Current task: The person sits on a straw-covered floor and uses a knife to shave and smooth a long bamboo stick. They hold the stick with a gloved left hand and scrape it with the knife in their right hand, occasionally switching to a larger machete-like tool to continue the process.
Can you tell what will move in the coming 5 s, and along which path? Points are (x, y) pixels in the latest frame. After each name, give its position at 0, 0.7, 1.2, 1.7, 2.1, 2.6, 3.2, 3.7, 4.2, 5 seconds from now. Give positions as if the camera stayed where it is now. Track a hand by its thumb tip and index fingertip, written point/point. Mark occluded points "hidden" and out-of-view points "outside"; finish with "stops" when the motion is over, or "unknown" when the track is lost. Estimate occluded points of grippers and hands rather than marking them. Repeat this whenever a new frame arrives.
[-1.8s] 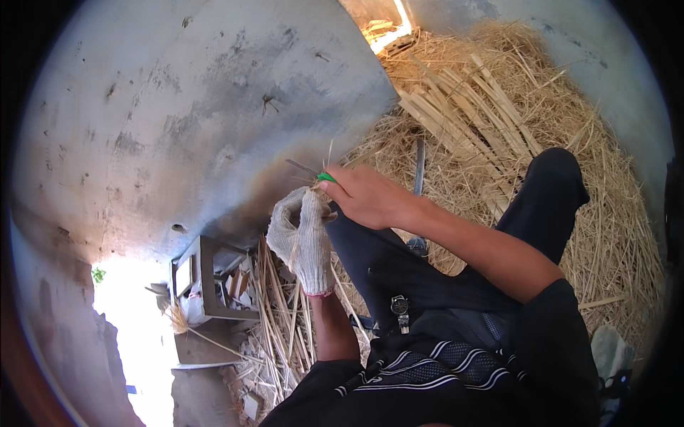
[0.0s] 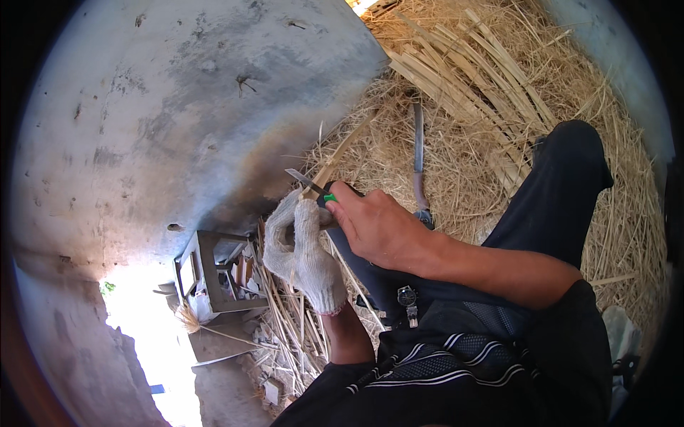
long bamboo stick: (332, 160) (331, 161) (342, 160) (333, 167) (322, 169) (323, 166) (321, 173) (330, 173) (343, 164) (327, 170)
small green-handled knife: (328, 196) (322, 199) (341, 177) (334, 185) (315, 203) (333, 179) (326, 185) (323, 188) (337, 175) (325, 185)
left hand: (305, 207)/(301, 199) (308, 209)/(301, 203) (314, 208)/(310, 205) (308, 209)/(305, 204) (294, 209)/(291, 204) (296, 208)/(293, 204) (295, 211)/(295, 209) (298, 218)/(294, 213) (319, 207)/(310, 200) (298, 212)/(284, 202)
right hand: (333, 210)/(341, 203) (328, 212)/(338, 207) (345, 188)/(353, 179) (335, 195)/(345, 187) (323, 216)/(332, 206) (339, 188)/(348, 181) (340, 190)/(343, 180) (326, 197)/(333, 191) (361, 185)/(355, 172) (324, 197)/(336, 194)

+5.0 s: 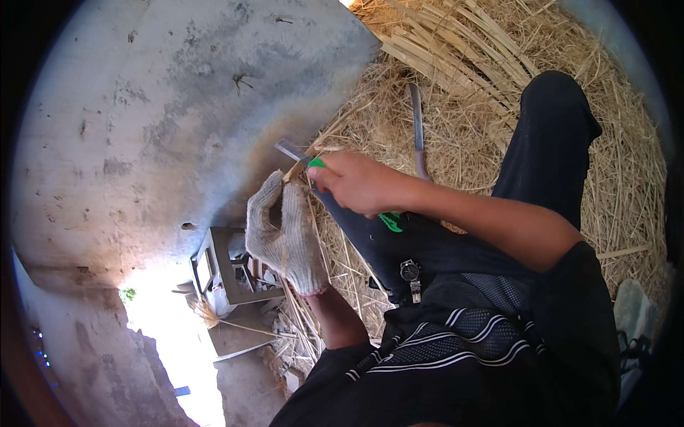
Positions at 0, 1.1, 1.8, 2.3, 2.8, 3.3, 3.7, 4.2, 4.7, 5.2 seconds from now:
small green-handled knife: (314, 163) (307, 175) (300, 176) (323, 156) (322, 163) (309, 174) (314, 154) (301, 176) (319, 157) (326, 152)
left hand: (289, 190)/(276, 182) (290, 187)/(283, 186) (288, 185)/(281, 184) (289, 189)/(285, 189) (278, 198)/(270, 200) (294, 187)/(287, 188) (282, 189)/(277, 187) (287, 185)/(278, 178) (283, 192)/(273, 181) (298, 187)/(293, 176)
right hand: (314, 174)/(327, 171) (306, 184)/(322, 182) (306, 187)/(322, 180) (331, 159)/(335, 148) (321, 174)/(332, 173) (319, 184)/(324, 172) (323, 165)/(327, 157) (312, 185)/(321, 174) (318, 167)/(327, 164) (329, 163)/(336, 156)

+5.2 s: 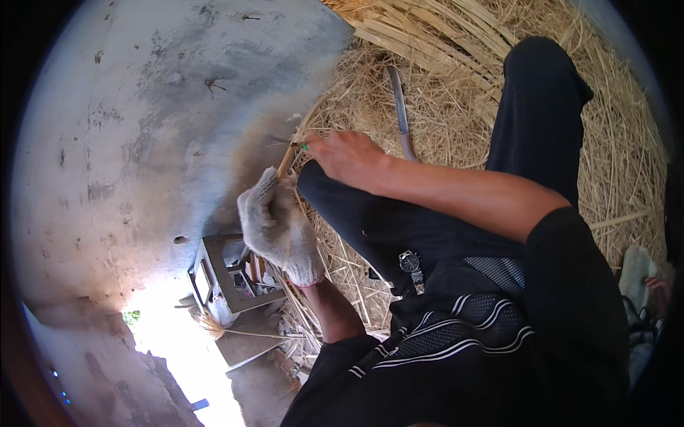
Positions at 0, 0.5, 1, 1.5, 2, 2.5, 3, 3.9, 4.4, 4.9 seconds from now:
long bamboo stick: (297, 137) (280, 144) (290, 135) (287, 142) (286, 138) (298, 137) (283, 138) (283, 138) (300, 128) (292, 125)
small green-handled knife: (303, 146) (283, 174) (304, 144) (290, 174) (299, 163) (310, 142) (290, 159) (286, 165) (308, 137) (291, 152)
left hand: (278, 187)/(270, 176) (257, 188)/(252, 178) (269, 181)/(263, 175) (266, 183)/(262, 176) (267, 177)/(264, 171) (270, 184)/(270, 173) (262, 177)/(255, 170) (260, 176)/(252, 171) (268, 167)/(262, 159) (261, 162)/(254, 157)
right hand: (308, 157)/(315, 149) (282, 185)/(299, 178) (315, 152)/(322, 142) (296, 182)/(306, 175) (298, 167)/(316, 164) (308, 157)/(323, 148) (292, 168)/(314, 168) (285, 170)/(303, 166) (314, 147)/(320, 137) (290, 162)/(303, 153)

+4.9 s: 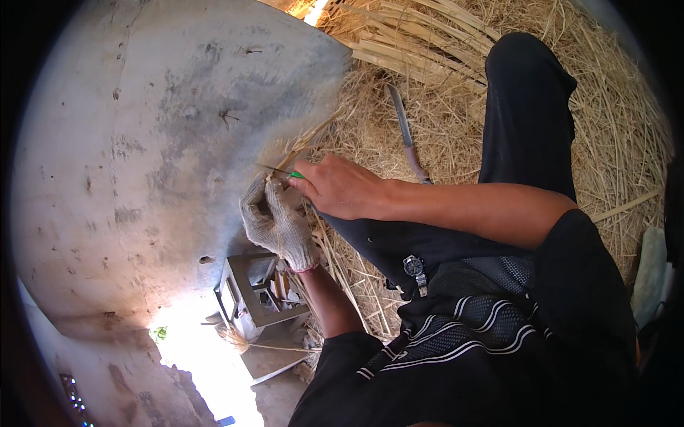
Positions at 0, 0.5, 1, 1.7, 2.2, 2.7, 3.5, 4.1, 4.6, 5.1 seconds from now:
long bamboo stick: (295, 152) (297, 152) (293, 159) (292, 144) (281, 148) (279, 151) (284, 142) (287, 150) stops
small green-handled knife: (296, 175) (307, 158) (295, 179) (313, 157) (301, 160) (289, 172) (284, 173) (315, 162) (287, 178) (299, 153)
right hand: (295, 184)/(308, 175) (315, 164)/(324, 159) (294, 186)/(312, 187) (312, 160)/(321, 154) (305, 168)/(317, 162) (285, 178)/(306, 187) (281, 176)/(303, 188) (316, 169)/(329, 162) (289, 184)/(303, 182) (311, 161)/(312, 151)

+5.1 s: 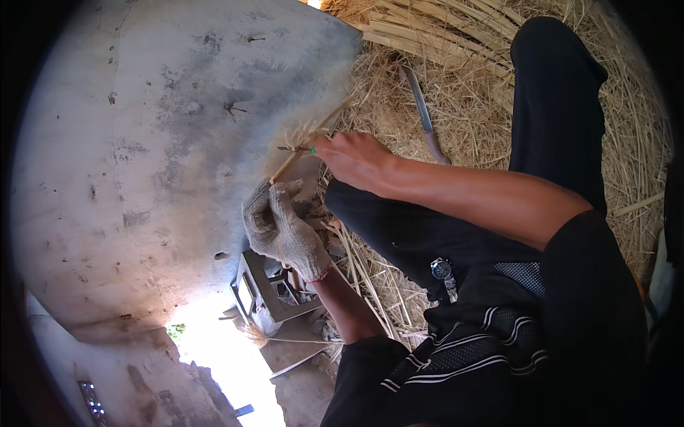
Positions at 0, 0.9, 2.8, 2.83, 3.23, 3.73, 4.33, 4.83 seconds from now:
long bamboo stick: (302, 145) (296, 137) (295, 136) (295, 135) (301, 136) (305, 134) (300, 139) (310, 133)
small green-handled knife: (312, 151) (301, 157) (291, 162) (290, 167) (312, 148) (297, 163) (295, 169) (303, 157)
left hand: (275, 192)/(272, 191) (282, 178)/(274, 174) (274, 177)/(266, 173) (275, 177)/(266, 174) (280, 175)/(273, 171) (280, 176)/(272, 174) (281, 180)/(273, 177) (288, 178)/(280, 175)
right hand: (325, 158)/(326, 148) (309, 166)/(325, 161) (296, 172)/(316, 166) (295, 175)/(317, 169) (314, 159)/(328, 155) (298, 174)/(317, 169) (317, 169)/(323, 163) (308, 163)/(324, 155)

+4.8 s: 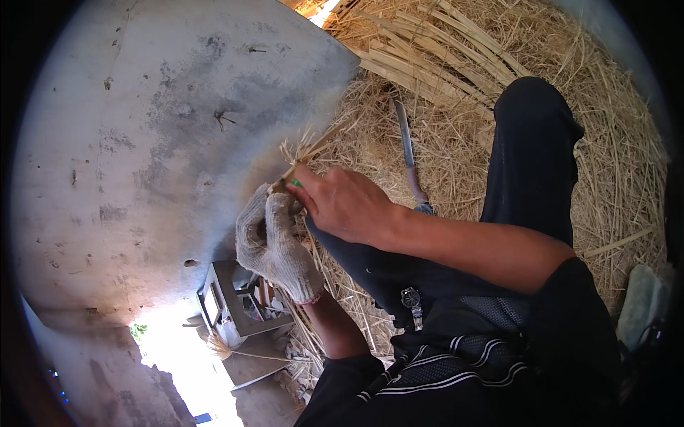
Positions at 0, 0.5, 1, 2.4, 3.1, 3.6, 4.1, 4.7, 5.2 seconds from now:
long bamboo stick: (303, 158) (305, 164) (285, 129) (207, 141) (223, 133) (243, 116) (257, 111) (264, 104) (265, 101)
small green-handled knife: (295, 183) (311, 173) hidden (460, 216) stops
machete with wooden handle: (408, 156) (408, 156) (408, 156) (442, 111) (283, 118) (301, 104) (313, 95) (308, 64) (321, 99)
left hand: (277, 200)/(270, 196) (280, 207)/(271, 200) (229, 142)/(229, 129) (140, 130)/(141, 116) (153, 117)/(157, 109) (175, 89)/(178, 82) (180, 81)/(188, 77) (181, 73)/(191, 68) (183, 67)/(195, 66)
right hand: (298, 187)/(313, 180) (312, 181)/(326, 176) (432, 169)/(438, 169) (452, 117)/(461, 129) (299, 184)/(327, 185) (316, 156)/(353, 162) (323, 134)/(354, 157) (307, 131)/(347, 134) (325, 123)/(355, 152)

